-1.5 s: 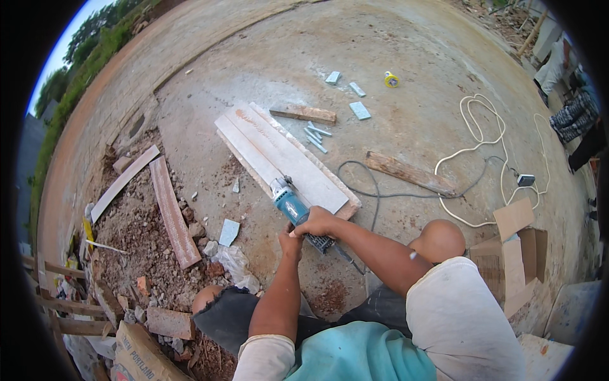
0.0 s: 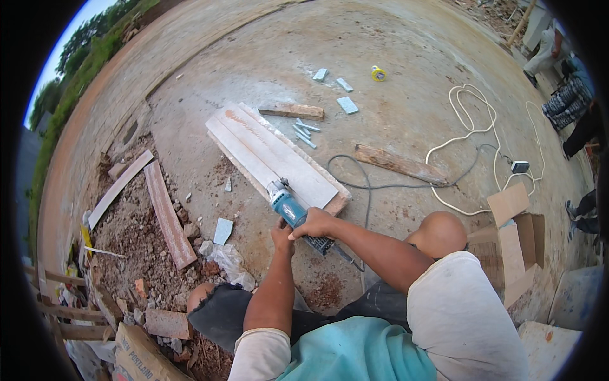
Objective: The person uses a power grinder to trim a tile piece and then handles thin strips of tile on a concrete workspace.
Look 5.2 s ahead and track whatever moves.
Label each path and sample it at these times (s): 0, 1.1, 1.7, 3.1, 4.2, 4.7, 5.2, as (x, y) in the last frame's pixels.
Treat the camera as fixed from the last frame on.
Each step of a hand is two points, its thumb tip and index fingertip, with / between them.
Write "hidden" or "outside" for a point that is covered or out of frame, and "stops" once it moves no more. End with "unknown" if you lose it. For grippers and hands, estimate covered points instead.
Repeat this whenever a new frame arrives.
teal angle grinder: (292, 211) (295, 215) (297, 218) (307, 225) (311, 230) (313, 232) (315, 234)
right hand: (294, 239)/(311, 227) (299, 243)/(314, 232) (303, 246)/(315, 236) (310, 254)/(324, 241) (315, 259)/(329, 247) (317, 261)/(331, 248) (321, 263)/(334, 249)

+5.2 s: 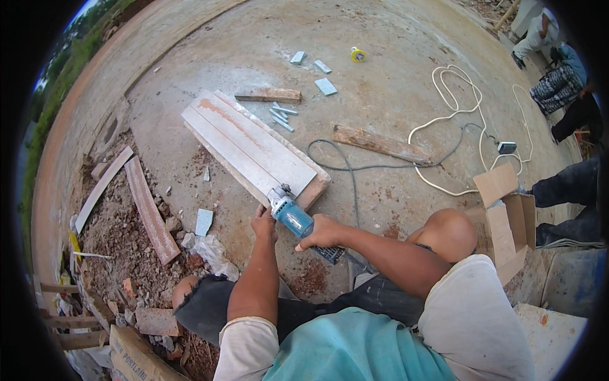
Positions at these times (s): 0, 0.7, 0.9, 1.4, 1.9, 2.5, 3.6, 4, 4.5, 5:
teal angle grinder: (295, 219) (298, 223) (299, 223) (301, 205) (274, 149) (199, 124) (188, 120) stops
left hand: (272, 204)/(264, 202) (271, 204)/(263, 202) (272, 204)/(263, 203) (268, 195)/(265, 204) (265, 181)/(263, 197) (267, 191)/(263, 202) (273, 199)/(266, 208) stops
right hand: (302, 249)/(315, 234) (304, 253)/(319, 234) (306, 253)/(321, 234) (303, 237)/(315, 220) (274, 176)/(284, 167) (200, 143)/(213, 135) (185, 136)/(200, 132) stops

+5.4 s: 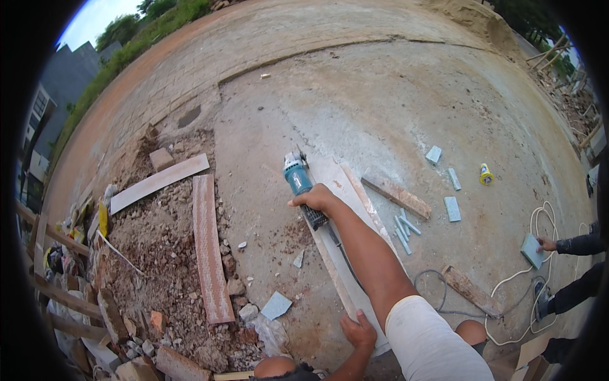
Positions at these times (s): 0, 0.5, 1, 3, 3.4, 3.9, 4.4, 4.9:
teal angle grinder: (300, 182) (299, 182) (300, 184) (303, 192) (303, 194) (303, 195) (305, 199) (306, 202)
right hand: (292, 205)/(308, 201) (292, 205)/(308, 201) (293, 210)/(308, 205) (296, 216)/(311, 212) (296, 220)/(312, 215) (297, 219)/(313, 214) (299, 224)/(315, 219) (301, 228)/(315, 223)

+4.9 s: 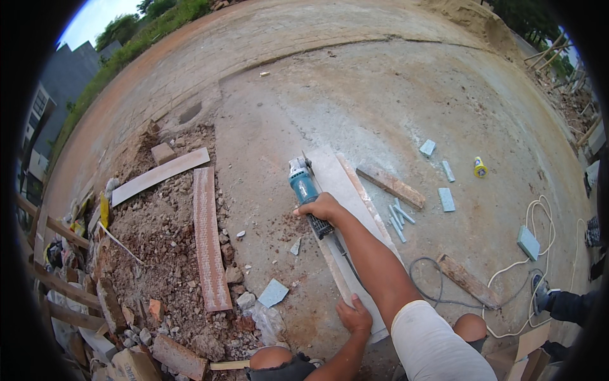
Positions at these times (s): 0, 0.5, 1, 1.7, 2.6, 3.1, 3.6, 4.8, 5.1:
teal angle grinder: (304, 190) (305, 189) (305, 191) (308, 194) (309, 196) (311, 201) (312, 201) (314, 207) (315, 207)
right hand: (299, 214)/(312, 211) (299, 213)/(313, 209) (299, 217)/(315, 212) (302, 221)/(318, 216) (302, 222)/(318, 217) (305, 228)/(321, 223) (306, 227)/(321, 223) (309, 234)/(325, 227) (309, 234)/(326, 226)

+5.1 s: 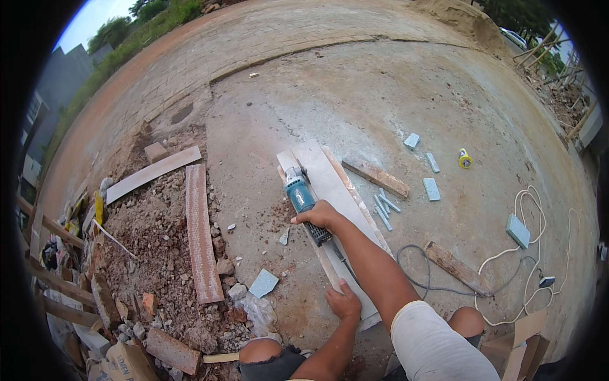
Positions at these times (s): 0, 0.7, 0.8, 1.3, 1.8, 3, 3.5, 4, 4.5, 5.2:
teal angle grinder: (301, 197) (302, 200) (303, 202) (305, 203) (305, 203) (307, 210) (308, 210) (309, 212) stops
left hand: (342, 281)/(329, 285) (343, 281)/(329, 285) (342, 280)/(329, 286) (342, 280)/(329, 285) (341, 280)/(329, 285) (343, 280)/(328, 283) (343, 280)/(326, 280) (288, 244)/(296, 243) (315, 212)/(313, 216) (316, 211)/(315, 216)
right hand: (295, 223)/(312, 216) (297, 226)/(314, 221) (298, 228)/(314, 222) (300, 230)/(315, 225) (300, 230)/(315, 223) (303, 236)/(318, 232) (304, 237)/(319, 231) (304, 238)/(320, 232) (311, 244)/(323, 239) (312, 242)/(324, 237)

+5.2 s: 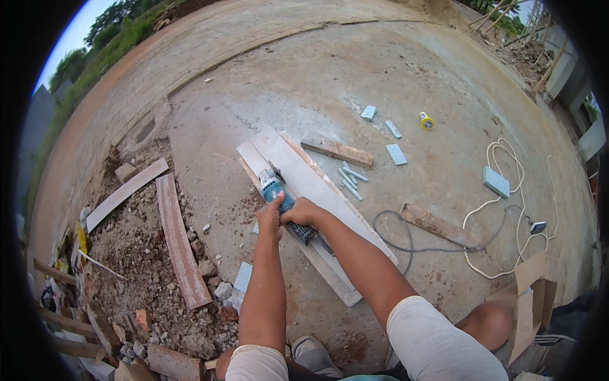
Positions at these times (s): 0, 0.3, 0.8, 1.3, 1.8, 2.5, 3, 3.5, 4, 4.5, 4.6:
teal angle grinder: (278, 195) (280, 199) (282, 202) (282, 202) (286, 208) (289, 210) (291, 214) (293, 215) (296, 218) (300, 222) (299, 222)
left hand: (281, 193)/(282, 199) (284, 198)/(285, 203) (286, 201)/(287, 205) (286, 200)/(286, 204) (290, 206)/(291, 212) (291, 207)/(292, 213) (294, 212)/(294, 216) (297, 214)/(297, 219) (299, 215)/(299, 221) (304, 220)/(302, 223) (303, 219)/(303, 224)
right hand: (282, 224)/(295, 218) (286, 229)/(299, 222) (288, 232)/(299, 225) (288, 232)/(300, 224) (294, 238)/(305, 231) (295, 239)/(305, 232) (297, 243)/(308, 235) (301, 246)/(311, 238) (302, 248)/(313, 239) (307, 253)/(316, 242) (307, 253)/(316, 242)

